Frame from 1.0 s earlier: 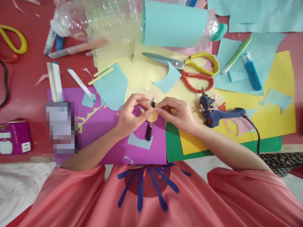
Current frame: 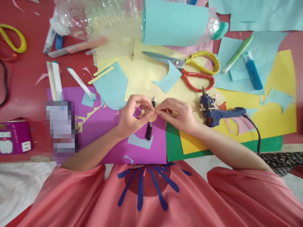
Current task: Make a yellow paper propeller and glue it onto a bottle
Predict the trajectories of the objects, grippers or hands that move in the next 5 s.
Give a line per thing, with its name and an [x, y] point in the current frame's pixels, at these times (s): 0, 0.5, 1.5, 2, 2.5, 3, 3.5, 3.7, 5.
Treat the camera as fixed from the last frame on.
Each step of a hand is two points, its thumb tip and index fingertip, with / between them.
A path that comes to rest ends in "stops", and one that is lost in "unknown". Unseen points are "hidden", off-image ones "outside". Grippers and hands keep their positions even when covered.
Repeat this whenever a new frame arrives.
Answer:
small rounded yellow paper piece: [153, 116] [155, 116] [155, 113] [153, 117] [153, 115] [149, 111] [149, 111] [149, 110] hidden
dark blue glue gun: [215, 113] [215, 113] [215, 113] [215, 113] [215, 113] [215, 113] [229, 117] [245, 113] [250, 111]
black pen: [151, 122] [151, 122] [151, 122] [151, 122] [151, 122] [151, 122] [151, 122] [151, 122] [136, 84]
pale yellow paper offcut: [147, 88] [147, 88] [147, 88] [147, 88] [147, 88] [147, 88] [147, 88] [147, 88] [153, 95]
left hand: [155, 113]/[149, 104] [158, 114]/[149, 105] [151, 104]/[144, 101] [155, 111]/[156, 113] [153, 107]/[146, 110] [149, 106]/[145, 110] [149, 106]/[145, 110] [150, 105]/[146, 110] [131, 98]/[137, 94]
right hand: [156, 112]/[154, 115] [157, 111]/[156, 114] [158, 107]/[159, 111] [155, 109]/[156, 113] [156, 109]/[155, 113] [223, 108]/[213, 101] [243, 117]/[231, 108] [257, 112]/[245, 104] [157, 112]/[155, 98]

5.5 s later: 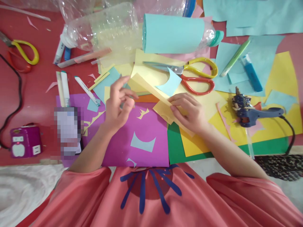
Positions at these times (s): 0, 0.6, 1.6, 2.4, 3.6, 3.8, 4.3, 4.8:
black pen: [130, 92] [118, 95] stops
pale yellow rectangular paper sheet: [152, 74] [155, 83] [151, 92] [149, 133] [159, 122] stops
light blue paper scrap with curved cutout: [171, 83] [171, 83] [180, 71] [176, 77] stops
pale yellow paper offcut: [161, 96] [202, 105] stops
left hand: [134, 101]/[133, 80] [153, 108]/[155, 107] [137, 108]/[142, 111] [127, 115]/[127, 126] [162, 130]/[173, 120] [160, 124]/[166, 108] [159, 125]/[162, 108] [161, 130]/[161, 109]
right hand: [171, 108]/[168, 112] [161, 115]/[153, 110] [157, 92]/[152, 78] [168, 108]/[160, 103] [180, 96]/[166, 102] [180, 96]/[167, 102] [168, 110]/[159, 104] [161, 124]/[156, 104]

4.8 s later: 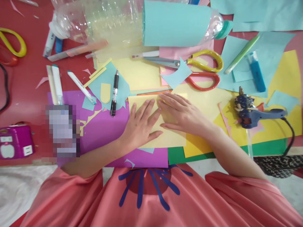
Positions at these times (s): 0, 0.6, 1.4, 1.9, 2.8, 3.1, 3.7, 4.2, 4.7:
right hand: [160, 124]/[155, 103] [161, 122]/[155, 107] [165, 116]/[159, 108] [165, 117]/[159, 109] [162, 124]/[158, 113] [162, 125]/[159, 112] [162, 118]/[160, 108] [163, 119]/[159, 110] [160, 121]/[157, 112]

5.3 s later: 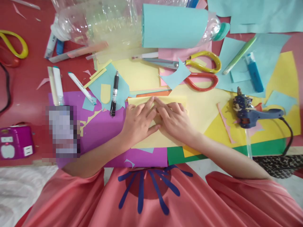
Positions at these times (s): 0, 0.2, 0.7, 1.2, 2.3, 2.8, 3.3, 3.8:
pale yellow rectangular paper sheet: [157, 122] [157, 122] [157, 122] [157, 122] [157, 122] [158, 122] [165, 119] [144, 69]
scissors with red and yellow handles: [183, 66] [183, 66] [183, 66] [183, 66] [183, 66] [183, 66] [183, 66] [194, 67]
left hand: [158, 122]/[156, 109] [159, 122]/[156, 109] [158, 123]/[152, 107] [153, 120]/[147, 106] [143, 116]/[138, 105] [144, 112]/[141, 97] [142, 107]/[148, 99] [118, 88]/[121, 82]
right hand: [163, 115]/[157, 113] [163, 116]/[157, 114] [166, 112]/[161, 112] [177, 109]/[168, 103] [184, 100]/[180, 99] [170, 104]/[172, 101] [184, 99]/[183, 88] [209, 79]/[205, 67]

